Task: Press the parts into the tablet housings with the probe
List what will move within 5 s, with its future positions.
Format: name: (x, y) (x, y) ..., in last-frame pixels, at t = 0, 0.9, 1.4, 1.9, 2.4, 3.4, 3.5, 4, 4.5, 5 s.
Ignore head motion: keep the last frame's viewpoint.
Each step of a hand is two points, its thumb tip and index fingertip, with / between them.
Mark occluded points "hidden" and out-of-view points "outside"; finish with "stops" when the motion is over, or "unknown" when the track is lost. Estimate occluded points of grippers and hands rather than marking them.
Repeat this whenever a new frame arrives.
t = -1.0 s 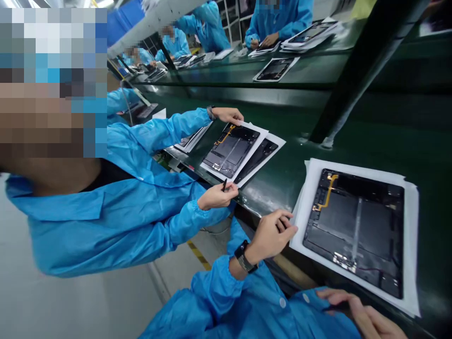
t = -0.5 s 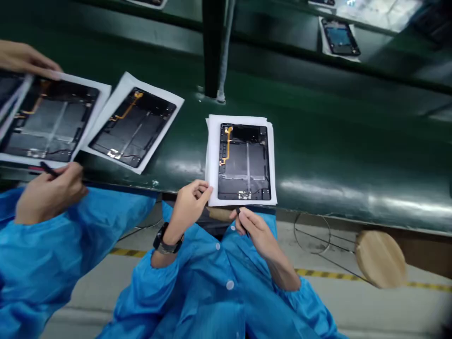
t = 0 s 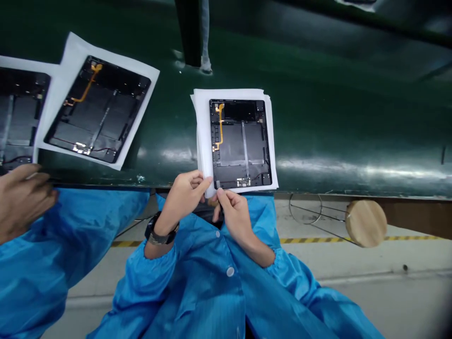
black probe tool: (220, 196) (216, 204) (215, 206) (227, 198) (239, 199) (236, 184) (236, 184) (239, 182) stops
left hand: (215, 180)/(209, 188) (220, 181)/(209, 191) (218, 181)/(211, 189) (212, 180)/(209, 190) (215, 182)/(206, 192) (211, 196)/(214, 188) (211, 196)/(214, 188) (213, 197)/(218, 184) (223, 202)/(228, 185) (220, 201)/(227, 187)
right hand: (218, 188)/(212, 203) (215, 186)/(211, 203) (214, 185)/(210, 201) (227, 190)/(220, 203) (233, 193)/(234, 197) (235, 180)/(231, 182) (234, 179)/(231, 182) (239, 177)/(235, 180) (234, 176)/(231, 181) (231, 174)/(229, 180)

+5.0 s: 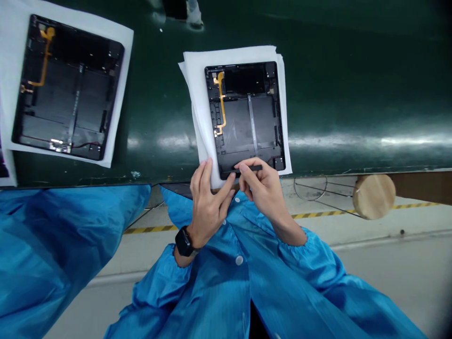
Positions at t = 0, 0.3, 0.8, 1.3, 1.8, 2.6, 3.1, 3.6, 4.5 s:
black probe tool: (247, 169) (248, 168) (251, 168) (250, 169) (249, 170) (271, 168) (268, 176) (265, 184) (265, 180)
left hand: (228, 191)/(235, 176) (223, 191)/(230, 176) (223, 191)/(229, 177) (222, 192)/(228, 176) (217, 193)/(226, 176) (217, 192)/(226, 175) (232, 192)/(240, 175) (235, 189)/(242, 174) (230, 189)/(243, 173)
right hand: (240, 163)/(238, 169) (242, 163)/(239, 169) (245, 163)/(241, 169) (243, 166)/(239, 171) (242, 166)/(237, 171) (264, 162)/(259, 168) (261, 173)/(256, 172) (257, 178)/(250, 175) (257, 173)/(252, 174)

